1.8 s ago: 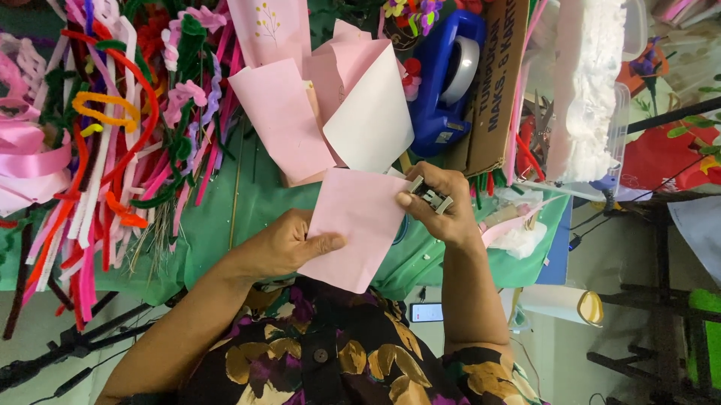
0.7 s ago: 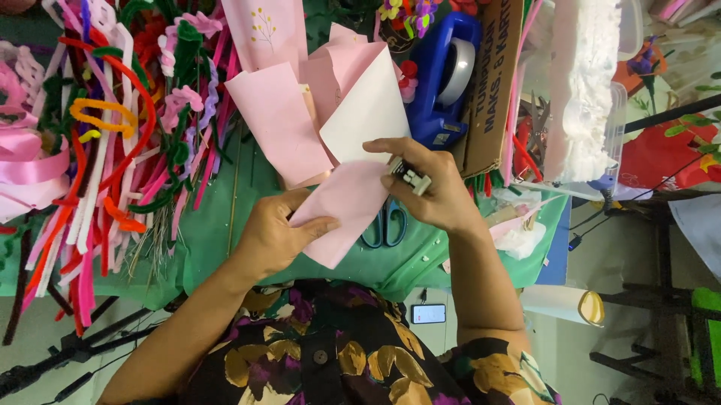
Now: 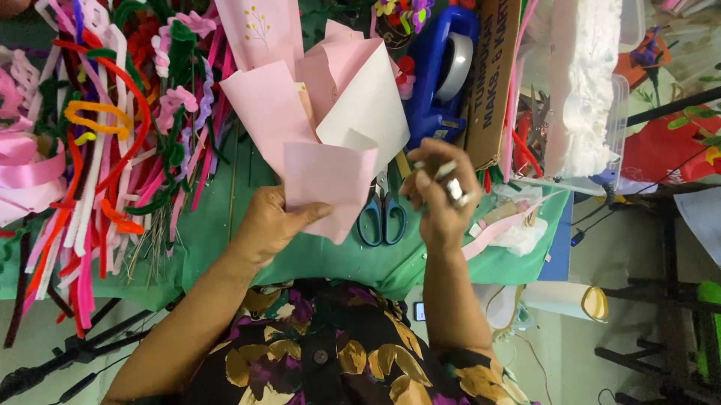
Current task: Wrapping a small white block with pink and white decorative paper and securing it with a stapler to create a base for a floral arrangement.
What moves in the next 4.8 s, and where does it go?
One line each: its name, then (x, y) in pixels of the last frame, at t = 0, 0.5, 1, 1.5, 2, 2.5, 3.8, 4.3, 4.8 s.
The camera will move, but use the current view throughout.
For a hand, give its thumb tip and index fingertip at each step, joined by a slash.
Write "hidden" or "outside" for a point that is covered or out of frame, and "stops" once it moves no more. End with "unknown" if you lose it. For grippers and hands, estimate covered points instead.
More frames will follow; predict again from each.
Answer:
small metal stapler: (449, 186) (363, 232) (366, 229) (371, 244) (384, 223) (393, 201) (414, 176) (365, 221) (367, 224)
folded pink and white paper sheet: (328, 188) (341, 189) (327, 186) (324, 199) (323, 193) (339, 200) (352, 211) (318, 182) (308, 193)
left hand: (334, 209)/(328, 204) (343, 206)/(333, 202) (345, 200)/(336, 197) (330, 196)/(330, 185) (334, 210)/(326, 209) (345, 216)/(328, 215) (352, 230)/(329, 229) (333, 194)/(319, 195) (320, 174)/(313, 161)
right hand: (423, 173)/(425, 145) (343, 218)/(347, 207) (341, 213)/(343, 219) (339, 243)/(349, 252) (356, 220)/(358, 202) (367, 185)/(382, 142) (379, 165)/(390, 182) (338, 217)/(340, 217) (338, 221)/(347, 230)

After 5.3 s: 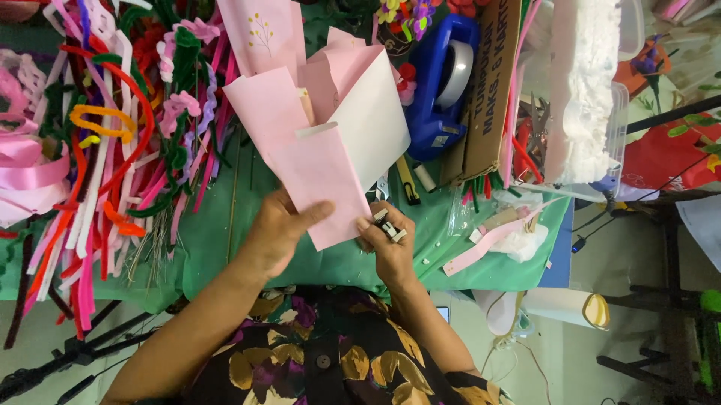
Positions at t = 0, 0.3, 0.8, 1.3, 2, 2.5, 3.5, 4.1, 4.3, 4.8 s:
small metal stapler: (389, 227) (380, 231) (415, 213) (410, 205) (410, 199) (407, 186) (347, 219) (357, 220) (354, 220) (353, 226)
folded pink and white paper sheet: (321, 188) (325, 192) (343, 216) (343, 212) (346, 208) (323, 182) (324, 184) (336, 193) (331, 189) (325, 195)
left hand: (338, 204)/(330, 190) (334, 219)/(331, 226) (332, 229)/(339, 227) (333, 219)/(337, 224) (323, 214)/(324, 240) (317, 190)/(314, 222) (311, 191)/(309, 218) (329, 203)/(325, 213) (327, 199)/(320, 210) (324, 201)/(320, 201)
right hand: (358, 219)/(367, 231) (353, 217)/(359, 228) (386, 211)/(388, 165) (379, 192)/(386, 193) (383, 183)/(392, 189) (378, 191)/(386, 168) (339, 234)/(342, 200) (347, 231)/(347, 202) (344, 232)/(347, 198) (344, 239)/(345, 200)

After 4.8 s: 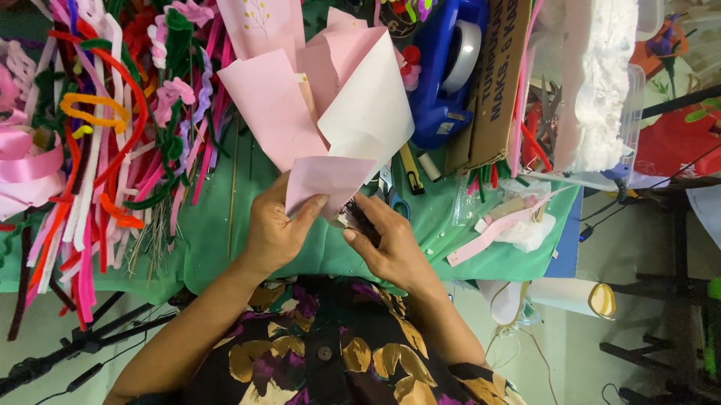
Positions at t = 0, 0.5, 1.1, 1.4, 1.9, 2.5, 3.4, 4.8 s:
small metal stapler: (356, 218) (352, 223) (353, 224) (351, 225) (358, 214) (358, 217) (422, 172) (422, 172)
folded pink and white paper sheet: (328, 186) (354, 194) (331, 186) (334, 190) (338, 194) (336, 195) (356, 187) (391, 132)
folded pink and white paper sheet: (272, 108) (272, 108) (272, 108) (272, 108) (272, 108) (272, 108) (272, 108) (296, 177)
white foam block wrapped in pink paper: (270, 37) (270, 37) (270, 37) (270, 37) (270, 37) (270, 37) (270, 37) (316, 96)
left hand: (327, 192)/(322, 192) (332, 197)/(336, 195) (328, 207)/(322, 194) (334, 210)/(328, 193) (337, 205)/(329, 191) (351, 217)/(332, 216) (337, 196)/(326, 221) (308, 196)/(295, 166)
right hand: (347, 231)/(349, 191) (343, 234)/(342, 200) (343, 233)/(341, 213) (345, 230)/(342, 193) (357, 219)/(349, 199) (352, 219)/(346, 212) (363, 202)/(361, 199) (333, 167)/(341, 119)

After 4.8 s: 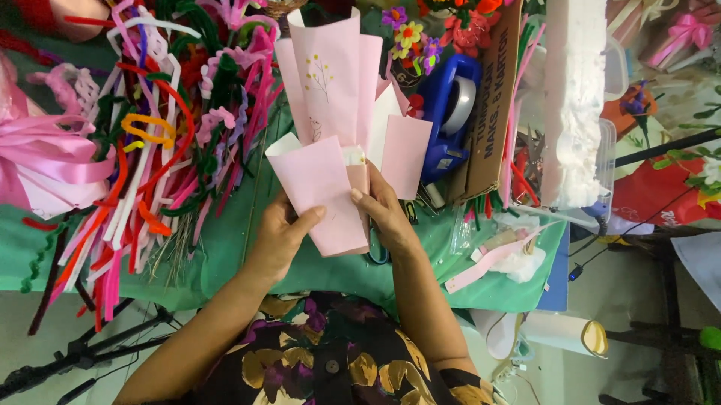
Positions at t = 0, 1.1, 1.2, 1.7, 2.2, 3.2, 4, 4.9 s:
folded pink and white paper sheet: (321, 194) (266, 158) (268, 161) (279, 172) (274, 170) (294, 176) (327, 158) (320, 158)
white foam block wrapped in pink paper: (339, 129) (341, 188) (343, 188) (344, 192) (346, 193) (355, 204) (375, 196) (368, 192)
left hand: (325, 214)/(315, 188) (300, 177)/(305, 160) (294, 178)/(306, 164) (347, 222)/(319, 169) (301, 191)/(326, 201) (350, 236)/(330, 196) (340, 228)/(329, 178) (346, 217)/(353, 194)
right hand: (351, 189)/(357, 151) (361, 226)/(352, 183) (362, 226)/(353, 183) (358, 238)/(353, 199) (356, 240)/(355, 200) (365, 247)/(362, 193) (387, 225)/(386, 214) (370, 230)/(370, 202)

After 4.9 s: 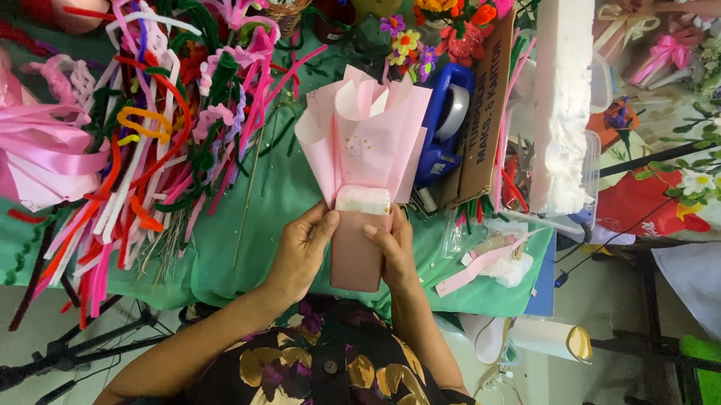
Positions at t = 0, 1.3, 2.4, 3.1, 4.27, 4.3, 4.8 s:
folded pink and white paper sheet: (317, 155) (299, 159) (376, 206) (352, 177) (359, 172) (358, 172) (345, 171)
white foam block wrapped in pink paper: (363, 191) (343, 193) (395, 244) (368, 215) (378, 219) stops
left hand: (341, 215)/(348, 193) (344, 222)/(327, 196) (375, 271)/(372, 227) (362, 246)/(352, 201) (366, 258)/(358, 206) (365, 257)/(357, 206) (359, 260)/(358, 214)
right hand: (364, 229)/(365, 202) (350, 221)/(343, 203) (389, 181)/(356, 160) (481, 124)/(466, 125) (405, 114)/(417, 119) (405, 111)/(417, 118) (388, 106)/(399, 108)

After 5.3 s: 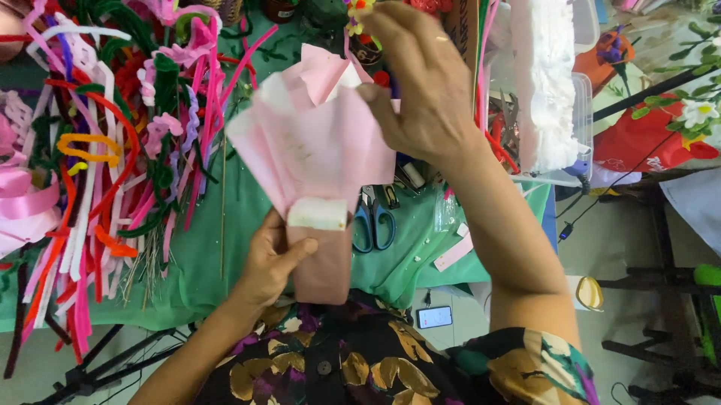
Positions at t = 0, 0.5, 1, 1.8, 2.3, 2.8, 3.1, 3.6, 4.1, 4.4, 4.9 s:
folded pink and white paper sheet: (381, 158) (381, 158) (351, 160) (353, 162) (360, 153) (360, 160) (362, 160) (361, 166) (361, 163) (358, 161) (354, 161)
folded pink and white paper sheet: (256, 158) (212, 146) (231, 148) (240, 155) (252, 153) (253, 155) (262, 155) (265, 157) (276, 161) (282, 163) (287, 165)
white foam block wrapped in pink paper: (318, 200) (285, 186) (299, 188) (303, 191) (308, 192) (309, 193) stops
left hand: (314, 243)/(304, 200) (290, 223)/(273, 184) (303, 229)/(284, 191) (307, 229)/(284, 190) (311, 230)/(289, 190) (313, 230)/(286, 188) (321, 234)/(294, 192) (318, 236)/(296, 195) (321, 236)/(292, 195) (324, 232)/(288, 187) (320, 232)/(285, 187)
right hand: (367, 89)/(365, 16) (388, 165)/(400, 149) (360, 182)/(369, 151) (347, 193)/(340, 180) (356, 187)/(346, 178) (365, 192)/(350, 179) (359, 195)/(343, 181) (356, 203)/(341, 186) (349, 206)/(337, 184) (338, 211)/(336, 179) (336, 207)/(331, 182)

